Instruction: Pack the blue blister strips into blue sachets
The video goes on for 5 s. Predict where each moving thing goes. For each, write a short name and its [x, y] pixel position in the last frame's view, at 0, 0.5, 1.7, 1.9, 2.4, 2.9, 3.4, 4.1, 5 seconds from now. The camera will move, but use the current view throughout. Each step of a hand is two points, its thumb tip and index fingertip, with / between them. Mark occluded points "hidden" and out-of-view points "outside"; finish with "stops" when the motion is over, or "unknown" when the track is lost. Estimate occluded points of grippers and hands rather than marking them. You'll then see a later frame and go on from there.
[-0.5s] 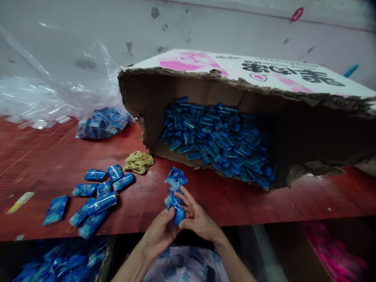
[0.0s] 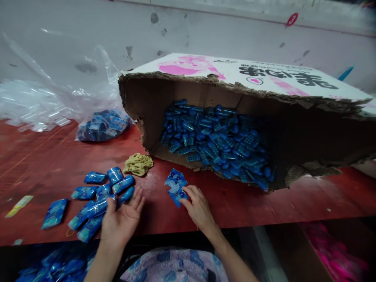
blue sachet: [125, 196] [111, 194] stops
blue blister strip: hidden hidden hidden hidden hidden [210, 179] [188, 202] [183, 210] [177, 211]
blue sachet: [178, 196] [176, 197] [179, 195] [178, 199] [173, 202] [173, 205] [169, 203] [169, 203] [164, 199]
left hand: [118, 196]/[133, 189] [171, 199]/[166, 195] [177, 197]/[174, 200] [177, 198]/[174, 200] [170, 199]/[171, 205] [172, 201]/[171, 208] [165, 199]/[169, 206] [165, 198]/[167, 201] [168, 200]/[170, 200]
right hand: [182, 201]/[179, 189] [181, 195]/[177, 197] [187, 179]/[187, 184] [210, 159]/[210, 154] [207, 170]/[207, 162] [213, 184]/[211, 175] [189, 208]/[183, 194] [183, 216]/[177, 202] [182, 216]/[176, 200]

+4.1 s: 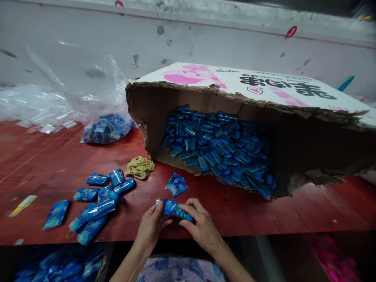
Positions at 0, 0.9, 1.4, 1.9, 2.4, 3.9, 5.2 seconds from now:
blue blister strip: [184, 215] [177, 216] [181, 213] [187, 202] [183, 206] [179, 212] hidden
blue sachet: [169, 208] [165, 203] [166, 201] [163, 202] [165, 201] [173, 205] [129, 199]
left hand: [166, 202]/[167, 205] [169, 204]/[171, 204] [170, 202]/[171, 202] [164, 201]/[167, 201] [165, 199]/[170, 201] [177, 205]/[181, 205] [167, 199]/[165, 194]
right hand: [184, 221]/[178, 206] [182, 221]/[177, 204] [185, 215]/[183, 202] [193, 203]/[193, 198] [191, 206]/[191, 202] [180, 219]/[184, 197] [184, 195]/[179, 197]

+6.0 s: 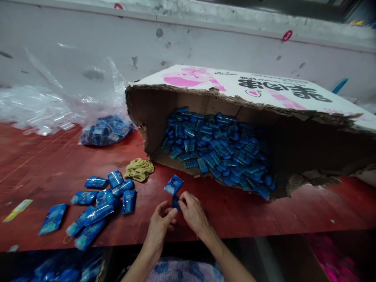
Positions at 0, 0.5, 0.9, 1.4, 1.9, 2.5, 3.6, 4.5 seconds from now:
blue blister strip: hidden hidden hidden hidden hidden hidden [211, 191] [188, 212]
left hand: [176, 208]/[169, 203] [175, 204]/[174, 207] [174, 203]/[172, 207] [173, 204]/[172, 208] [174, 201]/[172, 206] [178, 195]/[178, 202] [170, 206]/[170, 208] [169, 203]/[169, 210]
right hand: [182, 201]/[180, 202] [178, 202]/[178, 208] [182, 194]/[180, 206] [178, 193]/[177, 197] [187, 190]/[185, 186] [182, 193]/[181, 203] [215, 197]/[215, 191] [197, 221]/[194, 211]

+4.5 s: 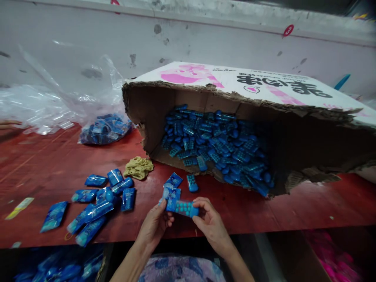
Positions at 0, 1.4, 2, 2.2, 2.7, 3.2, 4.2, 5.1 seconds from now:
blue blister strip: [187, 209] [180, 221] hidden hidden hidden hidden hidden hidden
blue sachet: [171, 204] [176, 213] [132, 195] [130, 188] stops
blue blister strip: [192, 183] [192, 183] [192, 183] [192, 183] [192, 183] [192, 183] [187, 204] [186, 205]
blue sachet: [171, 193] [171, 193] [171, 193] [174, 193] [169, 202] [172, 202] [167, 202] [167, 203]
left hand: [168, 200]/[168, 207] [177, 213]/[181, 211] [132, 201]/[143, 194] [140, 197]/[143, 192] [174, 205]/[173, 207] [176, 203]/[175, 204] [170, 202]/[171, 208] [168, 204]/[170, 209]
right hand: [196, 217]/[193, 208] [178, 230]/[184, 195] [179, 198]/[176, 198] [181, 196]/[178, 201] [178, 205]/[178, 196] [179, 200]/[178, 207] [188, 209]/[184, 198] [188, 210]/[184, 198]

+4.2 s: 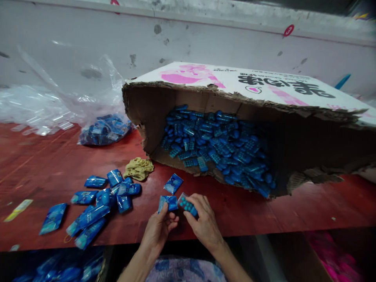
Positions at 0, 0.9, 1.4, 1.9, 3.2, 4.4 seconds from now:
blue blister strip: [188, 206] [187, 207] [190, 197] [193, 193] [189, 211] [185, 215]
blue sachet: [168, 204] [168, 205] [169, 205] [173, 213] [171, 209] [169, 208]
left hand: [171, 204]/[171, 209] [169, 206]/[171, 210] [169, 206]/[171, 210] [169, 206]/[170, 214] [166, 205]/[169, 206] [162, 204]/[162, 206]
right hand: [189, 211]/[185, 200] [189, 212]/[185, 200] [190, 206]/[190, 192] [181, 203]/[183, 196] [186, 216]/[180, 206] [182, 220]/[178, 207]

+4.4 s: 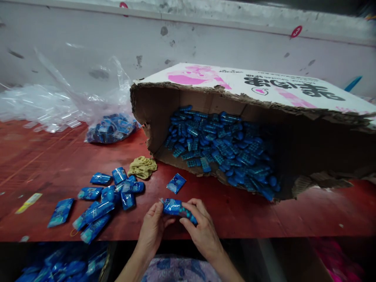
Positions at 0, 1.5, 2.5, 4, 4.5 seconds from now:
blue sachet: [172, 207] [163, 202] [106, 200] stops
yellow crumpled cloth: [143, 167] [143, 167] [143, 167] hidden [145, 158]
left hand: [165, 203]/[165, 205] [160, 203]/[165, 201] [143, 195]/[140, 182] unknown
right hand: [185, 219]/[181, 206] [179, 215]/[179, 194] [178, 187]/[176, 187] [186, 189]/[181, 189] [183, 193]/[178, 193]

